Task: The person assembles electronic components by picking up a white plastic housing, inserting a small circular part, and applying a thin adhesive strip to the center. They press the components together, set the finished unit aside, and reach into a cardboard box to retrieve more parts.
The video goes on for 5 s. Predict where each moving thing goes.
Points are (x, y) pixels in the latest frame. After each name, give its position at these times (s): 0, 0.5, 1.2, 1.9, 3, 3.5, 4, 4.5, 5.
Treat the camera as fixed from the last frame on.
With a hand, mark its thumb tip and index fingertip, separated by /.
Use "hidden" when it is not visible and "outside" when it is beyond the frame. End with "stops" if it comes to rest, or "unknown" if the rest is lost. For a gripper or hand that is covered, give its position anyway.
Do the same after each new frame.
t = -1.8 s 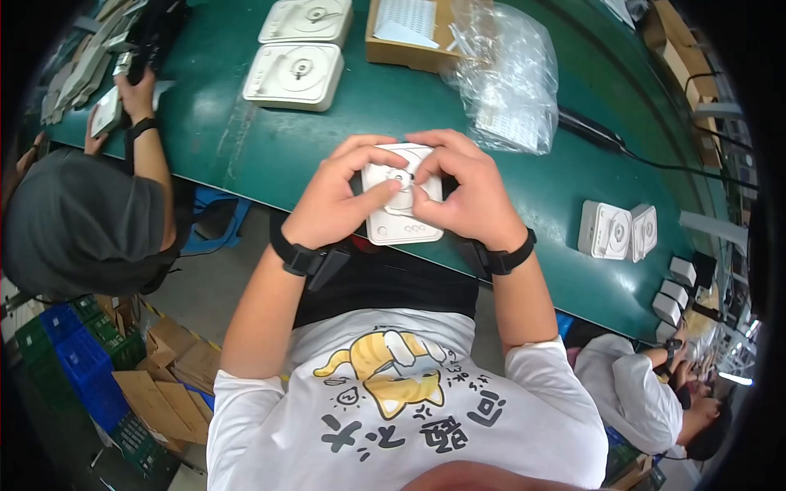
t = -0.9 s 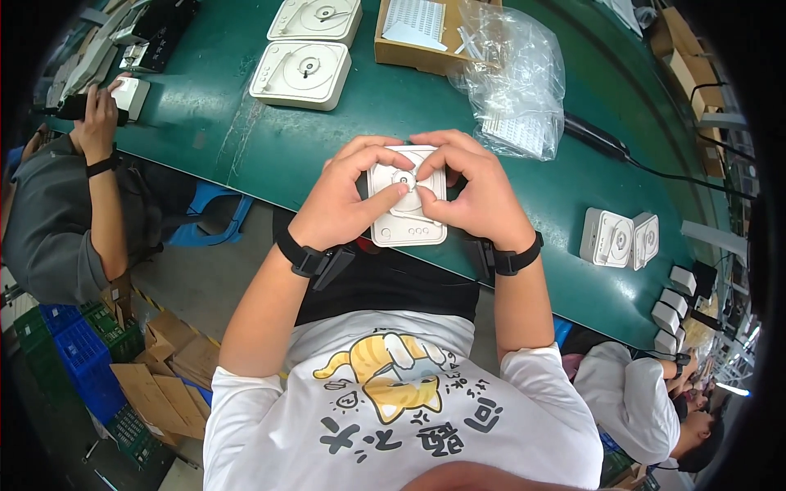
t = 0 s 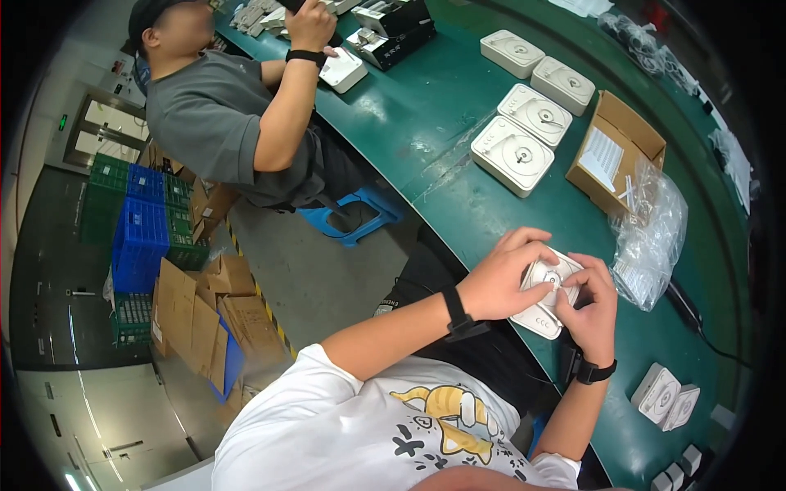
white square plastic housing: (548, 292) (548, 290) (531, 275) (535, 284) (637, 368) (644, 369) (651, 370) stops
white square plastic housing: (512, 155) (512, 155) (512, 155) (512, 155) (496, 195) (518, 223) (523, 225) (520, 237) (533, 246)
thin white strip: hidden hidden hidden hidden hidden hidden hidden (614, 198) (579, 271)
left hand: (547, 291)/(553, 268) (531, 305)/(538, 291) (522, 289)/(522, 288) (518, 284)/(522, 280) (460, 237)/(479, 190) (500, 258)/(522, 216) (504, 257)/(527, 219) (503, 269)/(523, 229) (526, 257)/(526, 243)
right hand: (560, 295)/(570, 287) (546, 302)/(574, 310) (536, 281)/(555, 293) (545, 285)/(564, 300) (614, 362)/(654, 354) (616, 177)/(615, 170) (619, 183)/(622, 179) (638, 196)/(641, 195) (563, 262)/(566, 253)

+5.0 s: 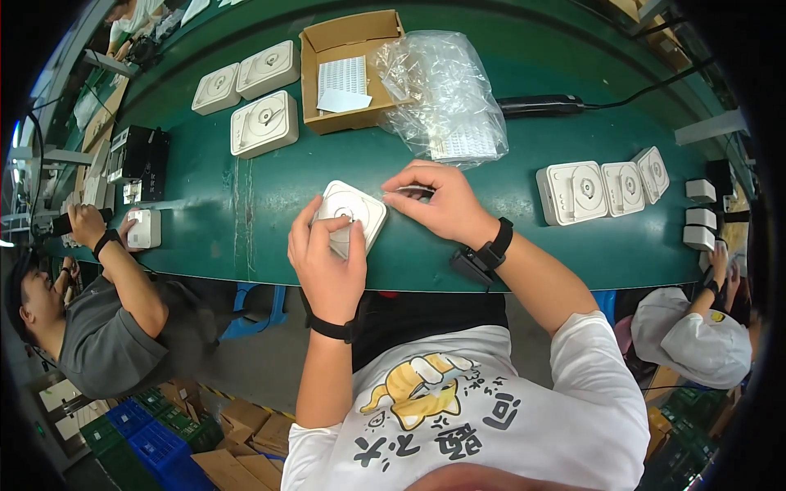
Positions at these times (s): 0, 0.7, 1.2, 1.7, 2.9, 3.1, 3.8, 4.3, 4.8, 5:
white square plastic housing: (350, 218) (354, 218) (353, 215) (354, 216) (351, 213) (351, 213) (384, 231) (392, 232) stops
thin white strip: (411, 190) (400, 200) (381, 217) (380, 213) (376, 216) (376, 216) (421, 207) (432, 210) (396, 199) (385, 188)
left hand: (358, 228)/(345, 220) (360, 226)/(353, 221) (367, 228)/(368, 219) (371, 226)/(370, 221) (367, 222)/(362, 220) (368, 224)/(362, 220) (397, 249)/(366, 216) (396, 241)/(373, 215) (399, 211)/(392, 204) (401, 206)/(393, 201)
right hand: (390, 199)/(385, 190) (389, 208)/(380, 200) (387, 222)/(384, 214) (390, 215)/(384, 208) (381, 217)/(382, 209) (380, 217)/(381, 208) (398, 216)/(397, 196) (410, 220)/(409, 196) (407, 216)/(402, 184) (404, 212)/(403, 183)

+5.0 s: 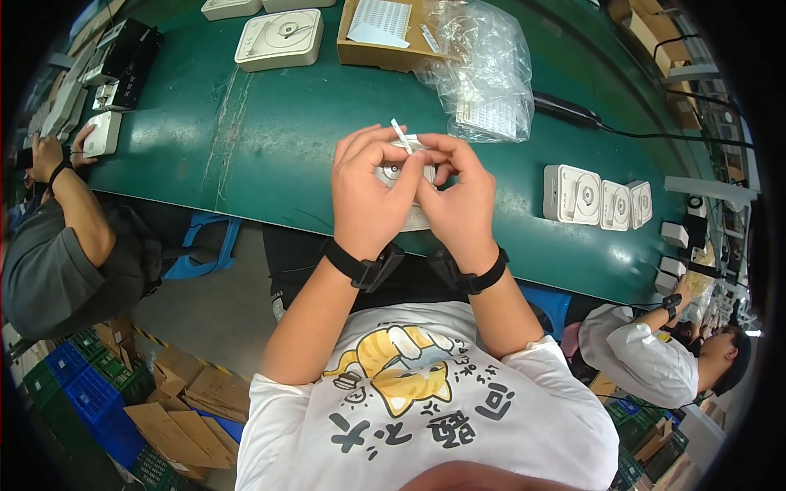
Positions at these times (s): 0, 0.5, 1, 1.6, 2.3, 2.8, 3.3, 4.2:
thin white strip: (402, 136) (374, 155) (366, 157) hidden hidden hidden hidden hidden
left hand: (414, 159)/(407, 152) (388, 155)/(382, 148) (382, 160)/(376, 153) (391, 217)/(389, 185) (397, 233)/(377, 157) (393, 234)/(381, 162) (392, 235)/(384, 165) (390, 223)/(390, 179)
right hand: (413, 167)/(422, 137) (415, 170)/(412, 151) (421, 174)/(405, 157) (421, 183)/(392, 164) (389, 193)/(411, 187) (409, 188)/(416, 180) (406, 184)/(409, 176) (406, 183)/(412, 172)

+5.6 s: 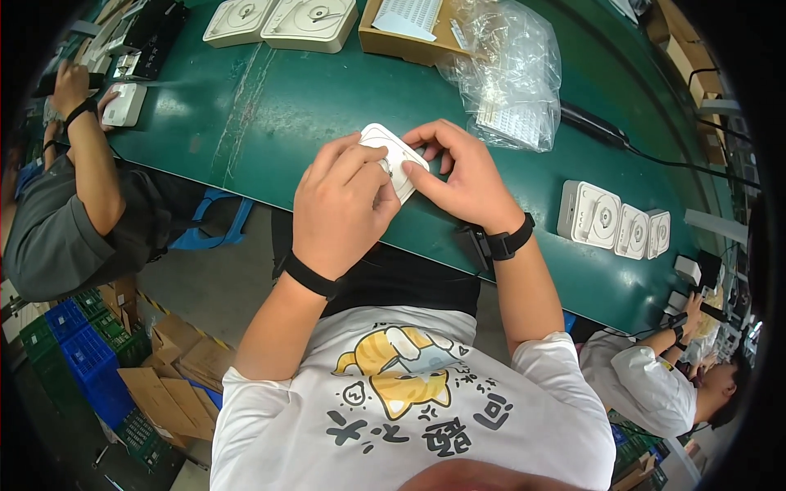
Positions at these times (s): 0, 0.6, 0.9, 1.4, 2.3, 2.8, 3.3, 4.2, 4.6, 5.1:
white square plastic housing: (387, 169) (391, 170) (379, 182) (376, 187) (371, 182) (372, 183) (382, 188) (572, 222) stops
white square plastic housing: (309, 21) (309, 21) (309, 21) (309, 21) (309, 21) (309, 21) (309, 21) (318, 91) (352, 147) (358, 152)
left hand: (379, 181)/(377, 179) (375, 181)/(376, 175) (376, 175)/(378, 145) (378, 177)/(382, 145) (382, 180)/(386, 147) (379, 180)/(386, 149) (394, 184)/(390, 149) (326, 116)/(311, 67) (365, 187)/(357, 133) (367, 189)/(360, 141)
right hand: (406, 169)/(405, 143) (408, 168)/(406, 145) (405, 169)/(404, 145) (395, 174)/(402, 140) (400, 180)/(403, 142) (405, 181)/(405, 145) (396, 223)/(395, 154) (538, 157)/(564, 144) (461, 32)/(464, 31) outside

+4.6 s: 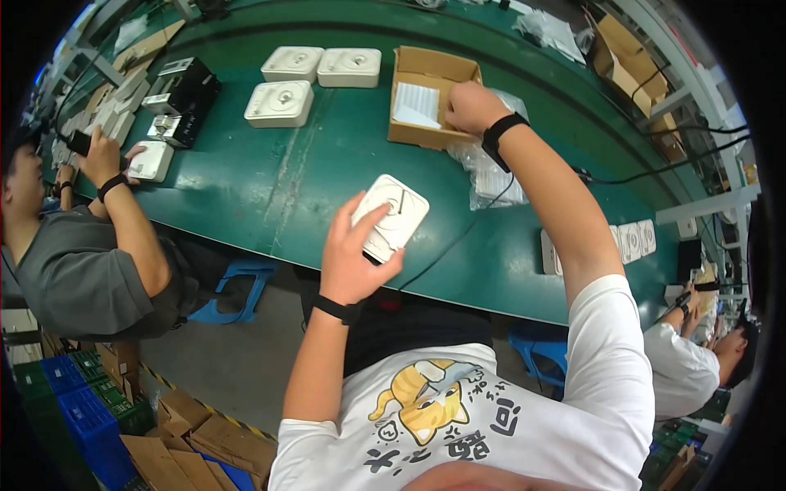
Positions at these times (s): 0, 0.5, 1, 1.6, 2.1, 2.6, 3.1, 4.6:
white square plastic housing: (389, 217) (395, 221) (405, 213) (417, 215) (416, 218) (415, 215) (413, 213) (426, 224)
thin white strip: hidden (476, 88) (455, 206) (435, 212) (434, 214) (437, 214) (436, 216) (439, 225)
left hand: (396, 252)/(388, 207) (398, 254)/(391, 213) (412, 214)/(401, 206) (414, 216)/(413, 210) (418, 218)/(416, 214) (421, 218)/(417, 216) (419, 218)/(415, 216) (425, 227)/(425, 224)
right hand: (450, 113)/(452, 111) (459, 86)/(465, 83) (438, 210)/(439, 203) (434, 218)/(432, 210) (434, 218)/(433, 209) (439, 218)/(438, 211) (436, 222)/(436, 213) (435, 231)/(434, 224)

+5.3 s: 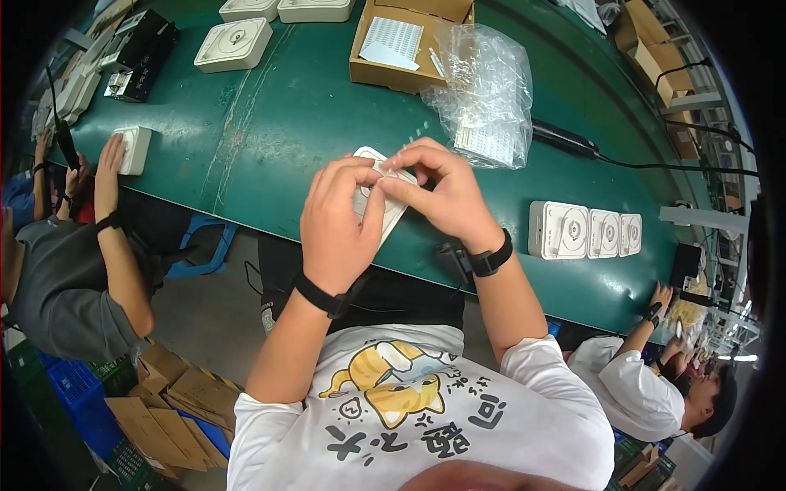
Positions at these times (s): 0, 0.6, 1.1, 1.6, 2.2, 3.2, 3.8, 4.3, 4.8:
white square plastic housing: (377, 194) (388, 192) (391, 194) (394, 192) (393, 191) (390, 192) (397, 188) (391, 194) (392, 191)
thin white strip: (405, 144) (440, 187) (442, 179) (434, 177) (439, 180) (427, 169) (422, 164) (371, 157) (350, 185)
left hand: (380, 196)/(373, 179) (410, 235)/(385, 172) (412, 235)/(386, 176) (412, 233)/(389, 176) (413, 232)/(388, 173) (406, 227)/(388, 176) (410, 168)/(403, 165) (387, 161)/(378, 152) (368, 183)/(355, 174)
right hand: (390, 182)/(392, 166) (394, 178)/(408, 172) (405, 183)/(414, 167) (406, 181)/(416, 167) (408, 181)/(415, 174) (405, 181)/(414, 155) (400, 177)/(416, 143) (402, 175)/(406, 145) (417, 187)/(391, 163)

